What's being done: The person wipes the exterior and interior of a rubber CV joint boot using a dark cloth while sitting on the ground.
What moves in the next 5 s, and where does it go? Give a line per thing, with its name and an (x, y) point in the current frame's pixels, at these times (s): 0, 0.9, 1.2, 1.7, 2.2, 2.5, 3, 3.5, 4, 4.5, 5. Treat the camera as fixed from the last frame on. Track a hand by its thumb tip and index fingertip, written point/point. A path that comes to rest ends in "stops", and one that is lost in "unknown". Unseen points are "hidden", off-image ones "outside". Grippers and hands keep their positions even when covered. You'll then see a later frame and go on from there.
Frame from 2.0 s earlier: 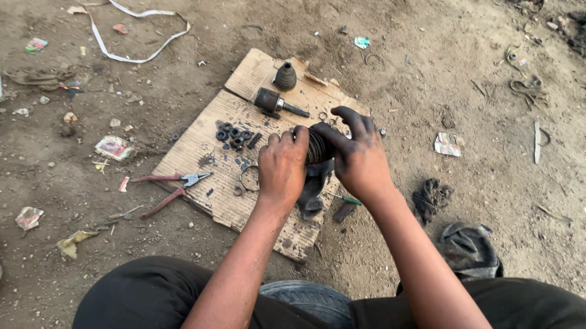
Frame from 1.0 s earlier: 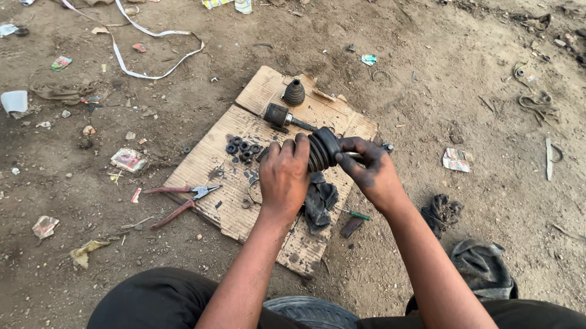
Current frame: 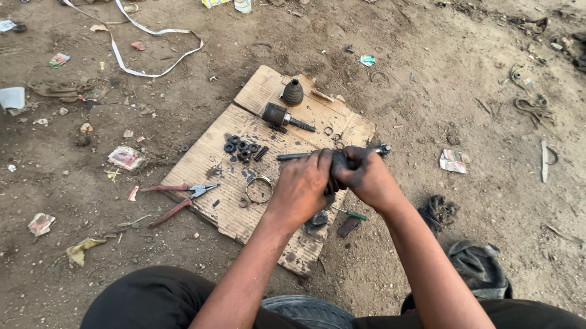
black ribbed rubber CV boot: (335, 170) (328, 159) (311, 154) (278, 140) (303, 152) (306, 152) (323, 162) (307, 150) (295, 142) (300, 144) (306, 149)
dark wiping cloth: (319, 218) (319, 218) (319, 218) (313, 202) (328, 185) (324, 184) (309, 192) (291, 216) (285, 177) (299, 181) hidden
left hand: (324, 193)/(325, 149) (323, 181)/(308, 130) (324, 174)/(286, 119) (264, 132)/(290, 127) (307, 160)/(304, 126) (301, 152)/(316, 140) (321, 163)/(326, 147) (304, 153)/(312, 136) (299, 146)/(295, 127) (297, 149)/(300, 129) (300, 149)/(309, 136)
right hand: (331, 168)/(332, 167) (364, 142)/(359, 145) (336, 196)/(342, 187) (320, 214)/(327, 210) (352, 158)/(356, 155) (363, 149)/(370, 129) (361, 160)/(356, 128) (339, 159)/(350, 144) (353, 145)/(358, 146) (367, 142)/(372, 139) (338, 155)/(333, 148)

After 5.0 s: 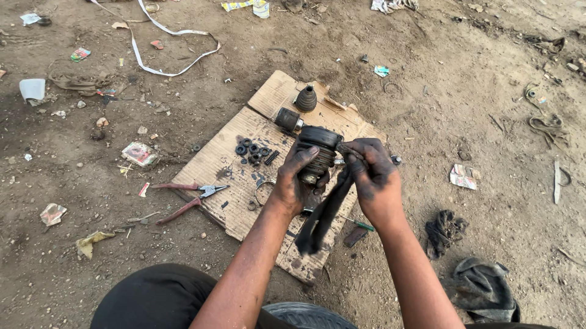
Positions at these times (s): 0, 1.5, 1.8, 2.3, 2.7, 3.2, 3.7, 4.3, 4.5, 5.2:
black ribbed rubber CV boot: (318, 151) (329, 173) (326, 174) (317, 170) (336, 180) (348, 159) (345, 155) (335, 157) (329, 159) (321, 165)
dark wiping cloth: (328, 208) (335, 216) (325, 212) (314, 220) (320, 219) (358, 196) (366, 175) (343, 152) (337, 182) (377, 178)
left hand: (313, 151)/(322, 138) (324, 165)/(334, 171) (337, 201)/(324, 173) (321, 202)/(315, 164) (330, 215)/(314, 174) (332, 178)/(331, 146) (333, 182)/(328, 137) (335, 175)/(318, 142) (313, 165)/(318, 141) (328, 181)/(323, 173)
right hand: (350, 159)/(345, 151) (344, 167)/(349, 181) (336, 171)/(333, 176) (331, 192)/(323, 178) (343, 176)/(343, 179) (391, 142)/(392, 153) (375, 161)/(369, 150) (352, 171)/(348, 152) (355, 172)/(352, 160) (405, 152)/(398, 150)

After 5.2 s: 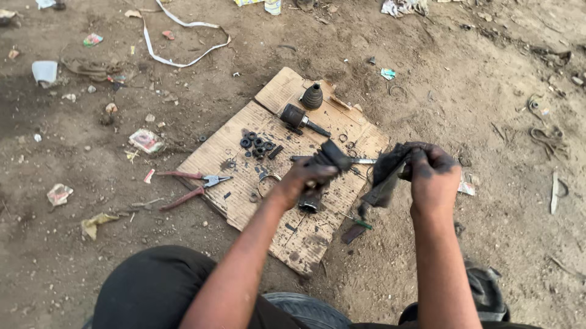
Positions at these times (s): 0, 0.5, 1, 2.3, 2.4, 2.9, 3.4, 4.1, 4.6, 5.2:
black ribbed rubber CV boot: (329, 162) (337, 153) (338, 150) (330, 149) (332, 151) (340, 154) (332, 172) (322, 142) (328, 140) (338, 145)
dark wiping cloth: (385, 175) (354, 184) (340, 190) (325, 198) (324, 196) (336, 200) (381, 148) (336, 174) (327, 202) (333, 191)
left hand: (336, 177)/(330, 170) (353, 171)/(337, 163) (329, 144)/(340, 166) (322, 149)/(338, 161) (323, 149)/(338, 162) (344, 159)/(337, 171) (343, 185)/(331, 179) (299, 135)/(333, 147) (324, 143)/(332, 151) (337, 146)/(340, 161)
right hand: (415, 151)/(407, 149) (395, 148)/(384, 153) (359, 163)/(356, 150) (350, 172)/(353, 157) (351, 171)/(352, 158) (359, 174)/(357, 163) (402, 149)/(405, 144) (346, 166)/(341, 156) (350, 167)/(350, 149) (350, 166)/(346, 150)

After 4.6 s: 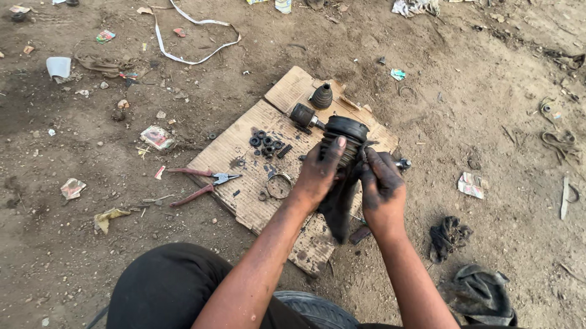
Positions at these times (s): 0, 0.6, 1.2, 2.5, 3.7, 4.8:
black ribbed rubber CV boot: (343, 142) (353, 147) (348, 147) (357, 161) (347, 161) (352, 165)
dark wiping cloth: (341, 203) (347, 193) (350, 190) (345, 197) (336, 214) (338, 214)
left hand: (340, 144)/(345, 152) (352, 148)/(353, 162) (331, 141)/(355, 154) (356, 153)/(354, 176) (339, 193)/(335, 161) (326, 183)/(331, 157)
right hand: (364, 169)/(364, 151) (365, 168)/(362, 152) (376, 160)/(373, 142) (373, 173)/(381, 150) (360, 172)/(359, 158) (356, 180)/(359, 172)

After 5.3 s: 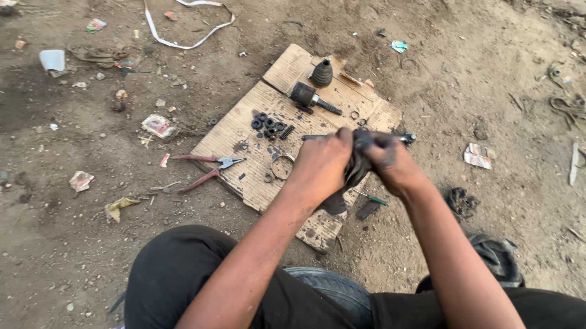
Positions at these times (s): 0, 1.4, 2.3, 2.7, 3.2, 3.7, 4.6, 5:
black ribbed rubber CV boot: (358, 151) (348, 143) (361, 145) (357, 150) (353, 143) (369, 141) (344, 129) (348, 136)
dark wiping cloth: (346, 185) (326, 191) (354, 178) (350, 180) (334, 193) (352, 201) (410, 170) (378, 191)
left hand: (334, 165)/(339, 138) (349, 175)/(332, 140) (338, 178)/(334, 135) (334, 179)/(334, 140) (360, 175)/(342, 136) (345, 179)/(342, 126) (334, 163)/(320, 113) (322, 166)/(329, 114)
right hand: (360, 144)/(353, 144) (352, 163)/(351, 150) (360, 157)/(357, 142) (359, 156)/(353, 148) (369, 162)/(360, 146) (373, 149)/(371, 141) (447, 101)/(438, 114) (377, 143)/(368, 126)

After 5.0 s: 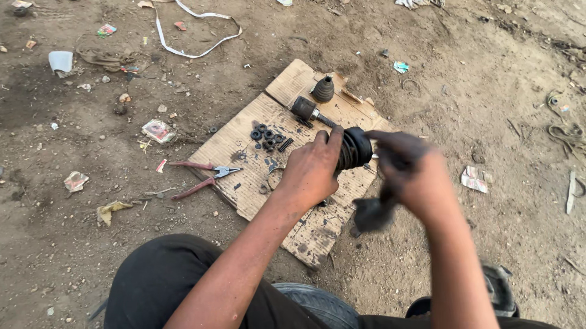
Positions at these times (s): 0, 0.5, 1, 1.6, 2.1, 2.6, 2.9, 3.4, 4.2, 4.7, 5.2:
black ribbed rubber CV boot: (353, 148) (348, 132) (323, 101) (313, 122) (331, 133) (329, 128) (335, 132) (331, 124) (332, 125) (332, 125) (332, 120)
dark wiping cloth: (380, 206) (333, 213) (337, 213) (327, 225) stops
green-handled screwdriver: (366, 216) (366, 216) (366, 215) (365, 214) (371, 162) (357, 143) (355, 145) (359, 141) stops
left hand: (325, 177)/(335, 126) (327, 157)/(323, 120) (315, 138)/(295, 95) (324, 141)/(294, 123) (341, 163)/(317, 122) (338, 150)/(319, 112) (345, 155)/(320, 108) (349, 147)/(315, 107) (345, 145)/(317, 100) (347, 150)/(312, 107) (330, 148)/(310, 99)
right hand: (381, 157)/(373, 140) (353, 160)/(349, 139) (342, 182)/(333, 180) (372, 214)/(372, 204) (373, 172)/(376, 166) (368, 149)/(365, 145) (365, 149)/(362, 147) (368, 146)/(364, 148) (368, 148)/(368, 148) (367, 148)/(364, 146) (372, 149)/(368, 149)

